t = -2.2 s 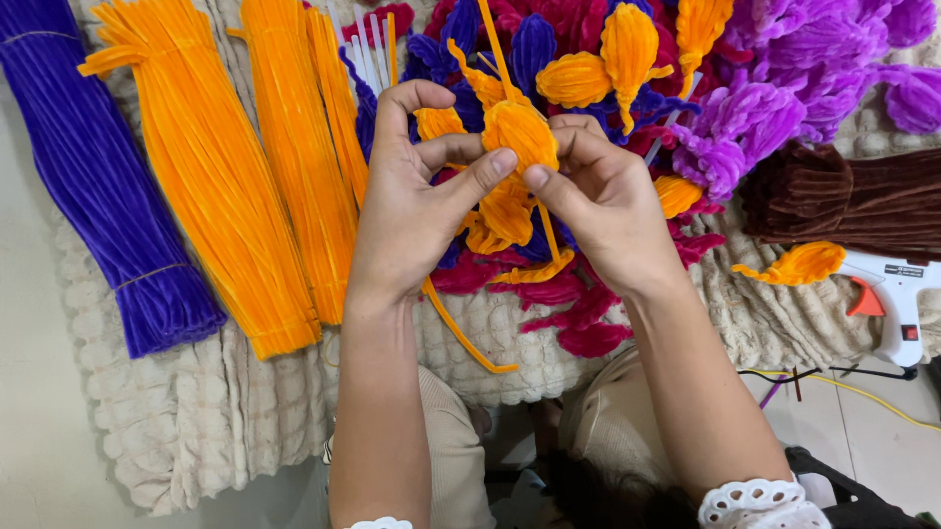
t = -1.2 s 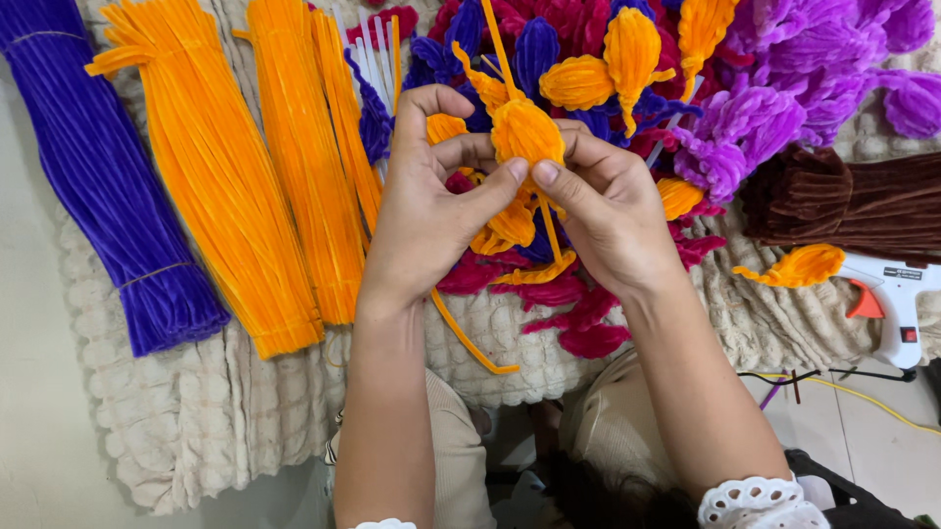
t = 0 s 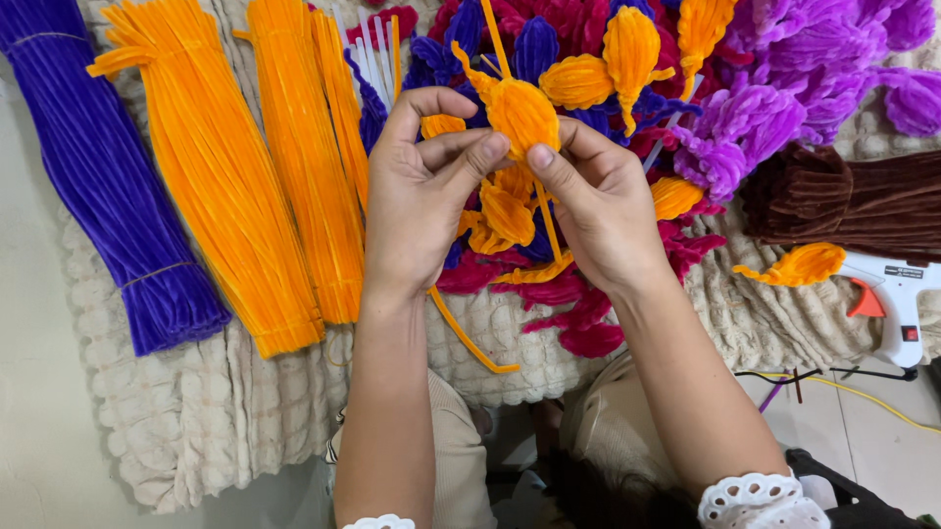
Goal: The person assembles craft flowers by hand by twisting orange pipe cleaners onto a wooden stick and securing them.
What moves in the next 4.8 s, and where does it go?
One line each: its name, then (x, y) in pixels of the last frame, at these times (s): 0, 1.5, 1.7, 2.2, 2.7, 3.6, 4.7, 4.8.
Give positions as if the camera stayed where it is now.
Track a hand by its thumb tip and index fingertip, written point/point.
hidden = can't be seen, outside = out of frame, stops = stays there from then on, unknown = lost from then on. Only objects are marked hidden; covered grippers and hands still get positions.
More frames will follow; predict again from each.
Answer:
orange pipe-cleaner petal: (523, 116) (496, 147) (512, 125) (686, 10) (683, 29) stops
small bunch of orange pipe cleaners: (343, 115) (343, 115) (343, 115) (343, 115) (344, 124) (442, 155) (389, 141) (397, 139)
small bunch of orange pipe cleaners: hidden hidden hidden hidden hidden (434, 131) (427, 153) (427, 153)
left hand: (501, 141)/(469, 117) (453, 116)/(477, 132) (417, 97)/(463, 98) (339, 140)/(355, 140) (332, 180)/(336, 176) (439, 173)/(426, 161) (414, 138)/(400, 128) (424, 136)/(415, 137)
right hand: (535, 152)/(520, 137) (536, 168)/(539, 176) (550, 152)/(551, 154) (695, 43)/(746, 4) (671, 72)/(658, 55) (428, 189)/(423, 168) (442, 168)/(402, 174) (431, 200)/(400, 213)

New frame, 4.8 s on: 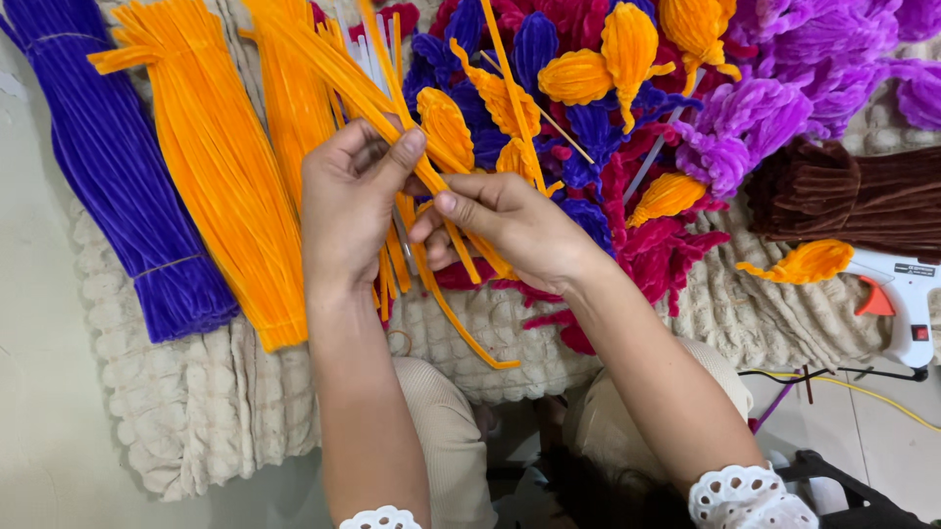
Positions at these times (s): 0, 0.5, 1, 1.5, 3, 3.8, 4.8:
small bunch of orange pipe cleaners: (385, 128) (356, 138) (287, 140) (253, 138) (260, 147) (354, 144) (254, 205)
left hand: (428, 130)/(419, 132) (395, 142)/(409, 105) (307, 102)/(318, 93) (281, 103)/(290, 81) (309, 114)/(322, 82) (439, 142)/(434, 117) (274, 93)/(284, 72)
right hand: (435, 195)/(404, 208) (443, 195)/(406, 223) (473, 182)/(416, 161) (484, 216)/(436, 154) (489, 242)/(436, 182) (458, 206)/(432, 200) (435, 280)/(393, 280)

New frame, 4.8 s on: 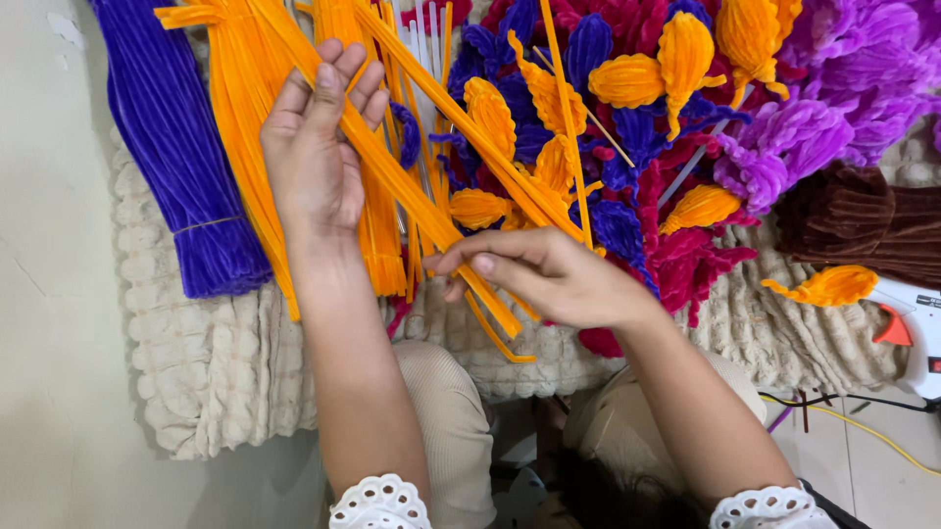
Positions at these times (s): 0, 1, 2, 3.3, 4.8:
small bunch of orange pipe cleaners: (376, 157) (551, 108) (554, 106) (623, 184) (480, 115)
left hand: (328, 68)/(337, 48) (559, 126)/(582, 95) (570, 120)/(585, 152) (631, 207)/(650, 221) (390, 82)/(427, 107)
right hand: (474, 266)/(430, 264) (547, 169)/(535, 191) (546, 182)/(548, 209) (635, 168)/(585, 178) (562, 164)/(573, 112)

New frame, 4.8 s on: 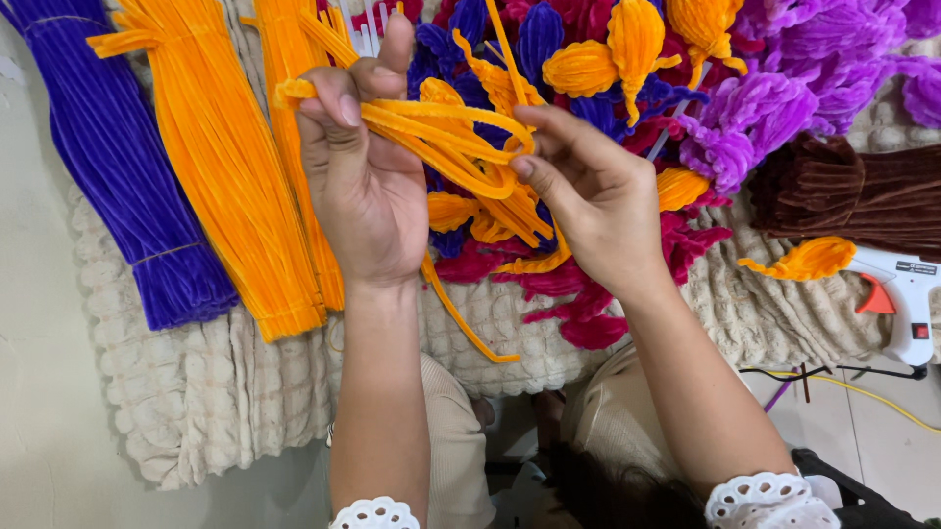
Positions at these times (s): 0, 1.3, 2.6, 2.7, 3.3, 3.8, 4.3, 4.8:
small bunch of orange pipe cleaners: (419, 125) (420, 122) (410, 128) (408, 128) (410, 132) (407, 134) (433, 142) (456, 129)
left hand: (313, 102)/(356, 124) (314, 106)/(360, 126) (320, 103)/(346, 123) (321, 99)/(346, 119) (310, 95)/(347, 112) (323, 91)/(369, 97) (369, 94)/(405, 101) (450, 147)/(474, 103)
right hand: (515, 166)/(520, 112) (510, 164)/(521, 137) (481, 204)/(479, 149) (474, 204)/(482, 153) (489, 188)/(483, 199) (587, 118)/(559, 96) (477, 194)/(468, 149) (494, 192)/(471, 214)

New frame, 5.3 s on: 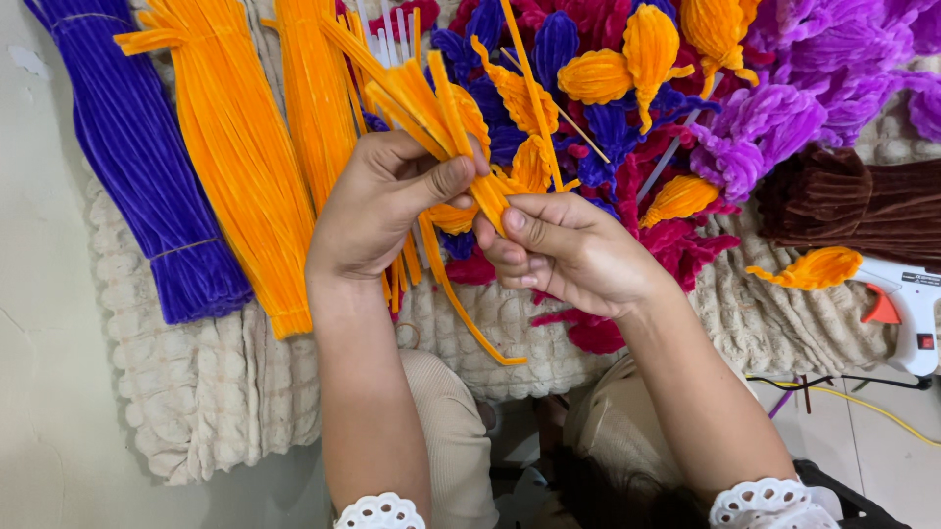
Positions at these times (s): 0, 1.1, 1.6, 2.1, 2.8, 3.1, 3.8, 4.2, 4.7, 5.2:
small bunch of orange pipe cleaners: (470, 165) (523, 181) (514, 173) (535, 184) (517, 166) (514, 159) (511, 146) (518, 177) (526, 174) (514, 128)
left hand: (472, 170)/(483, 162) (505, 157)/(518, 177) (520, 176)/(528, 161) (542, 217)/(550, 191) (547, 193)/(555, 183) (550, 185)/(553, 180) (550, 159)/(554, 153) (551, 219)/(567, 122) (541, 198)/(532, 200) (509, 142)/(508, 164)
right hand: (503, 219)/(500, 250) (531, 188)/(511, 194) (540, 206)/(524, 196) (550, 220)/(538, 224) (549, 202)/(543, 215) (552, 198)/(545, 208) (553, 169)/(526, 170) (548, 163)/(543, 171) (545, 176)/(527, 171) (590, 139)/(554, 132)

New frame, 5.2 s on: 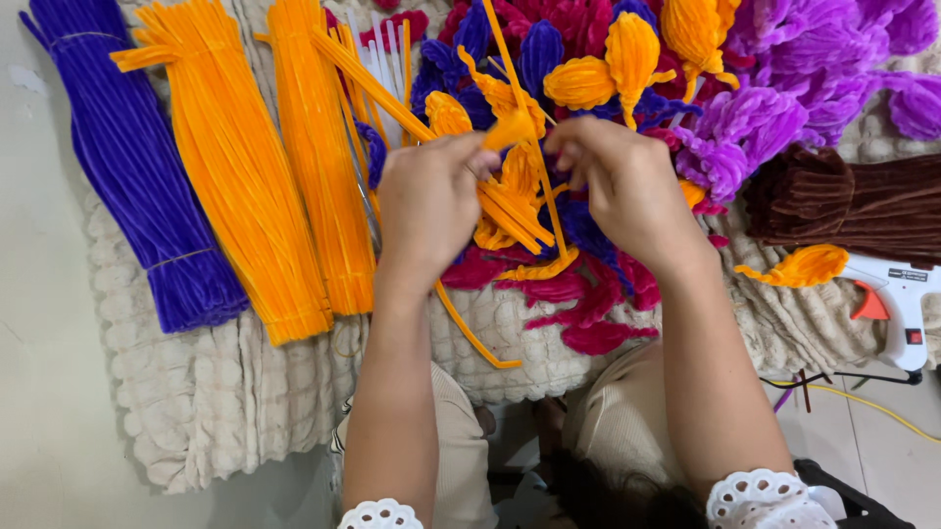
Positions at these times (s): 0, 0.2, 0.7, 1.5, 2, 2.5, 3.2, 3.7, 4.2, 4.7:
small bunch of orange pipe cleaners: (503, 135) (437, 91) (481, 106) (582, 189) (486, 149) (507, 123) (465, 112) (371, 81) (331, 71) (314, 64)
single orange pipe cleaner: (526, 126) (525, 128) (522, 129) (619, 126) (610, 148) (543, 135) (513, 192) (453, 185) (431, 167) (423, 163)
left hand: (498, 149)/(498, 171) (443, 110)/(470, 130) (488, 129)/(510, 139) (581, 213)/(588, 234) (493, 169)/(504, 186) (515, 151)/(553, 142) (477, 143)/(507, 155) (391, 116)/(423, 125) (354, 102)/(388, 104) (341, 103)/(376, 97)
right hand: (577, 145)/(542, 139) (552, 196)/(530, 189) (549, 180)/(520, 182) (647, 108)/(599, 94) (617, 120)/(576, 125) (545, 160)/(516, 176) (532, 215)/(493, 213) (494, 256)/(465, 263) (490, 238)/(489, 247) (487, 238)/(477, 235)

